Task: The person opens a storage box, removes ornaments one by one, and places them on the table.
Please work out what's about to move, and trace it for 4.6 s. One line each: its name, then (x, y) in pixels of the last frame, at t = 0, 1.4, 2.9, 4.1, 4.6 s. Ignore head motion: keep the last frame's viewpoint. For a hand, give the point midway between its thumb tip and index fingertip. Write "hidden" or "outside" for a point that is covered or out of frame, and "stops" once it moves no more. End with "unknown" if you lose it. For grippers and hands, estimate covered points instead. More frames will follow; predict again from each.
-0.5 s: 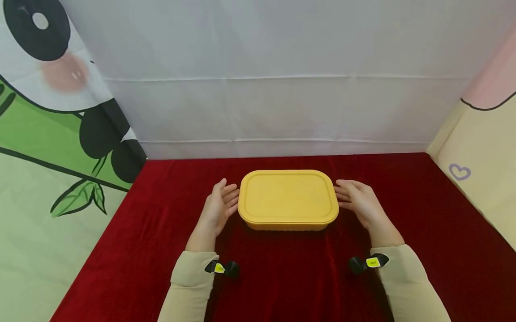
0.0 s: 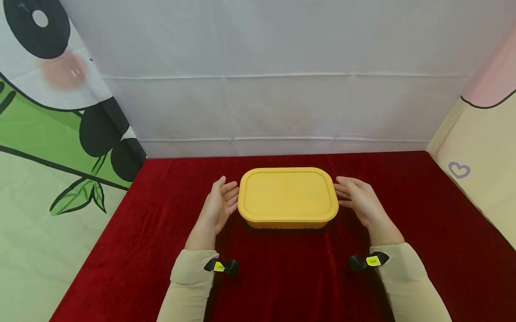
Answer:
yellow plastic box lid: (288, 194) (268, 190) (223, 191) (189, 202) (182, 206)
left hand: (225, 178) (203, 172) (158, 177) (127, 194) (121, 199)
right hand: (330, 177) (312, 177) (268, 176) (223, 188) (212, 194)

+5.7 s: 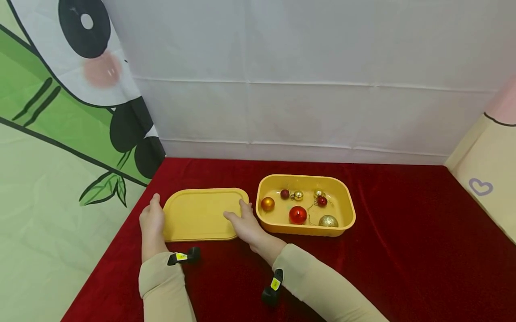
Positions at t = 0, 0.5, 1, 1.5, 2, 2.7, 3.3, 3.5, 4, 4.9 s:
left hand: (147, 199) (153, 196) (171, 189) (196, 184) (218, 185) (251, 195) stops
right hand: (227, 204) (220, 206) (222, 215) (243, 208) (263, 203) (283, 203) (287, 208) (287, 210) (287, 212) (289, 204)

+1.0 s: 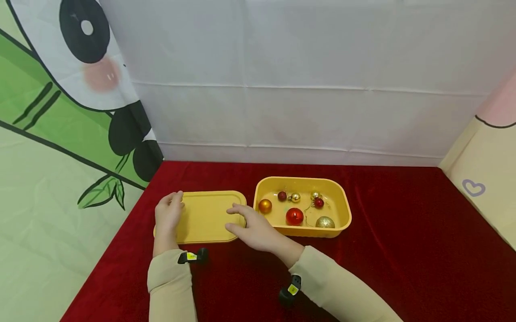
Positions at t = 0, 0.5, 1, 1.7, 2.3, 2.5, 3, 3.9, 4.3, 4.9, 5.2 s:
large shiny red ball ornament: (294, 216) (294, 216) (294, 216) (294, 216) (294, 216) (294, 216) (293, 216) (294, 208) (300, 204) (312, 195) (318, 192)
left hand: (170, 191) (194, 186) (216, 187) (249, 197) stops
right hand: (220, 217) (240, 209) (261, 205) (280, 204) (284, 209) (284, 211) (284, 214) (286, 205) (292, 201) (303, 192) (310, 189)

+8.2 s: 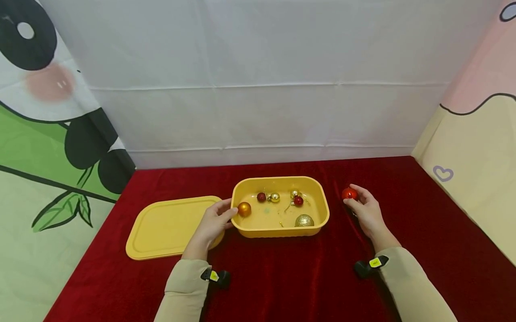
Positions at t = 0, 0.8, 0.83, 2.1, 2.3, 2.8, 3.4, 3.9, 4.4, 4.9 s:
right hand: (339, 192) (344, 192) (344, 192) (346, 183) (341, 181) (318, 185) (301, 199) (296, 210) (293, 214) (293, 218)

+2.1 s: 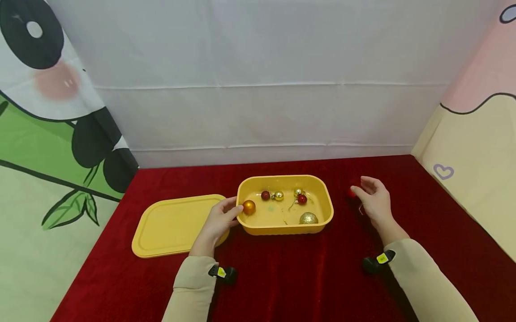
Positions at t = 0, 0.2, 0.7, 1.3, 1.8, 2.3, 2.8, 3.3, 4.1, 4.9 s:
large glittery gold ball ornament: (308, 220) (308, 220) (308, 220) (308, 220) (308, 220) (308, 220) (310, 219) (307, 218) (305, 211) (312, 202)
right hand: (349, 181) (344, 180) (322, 184) (306, 197) (300, 208) (297, 212) (298, 216) (296, 216) (295, 208) (306, 199)

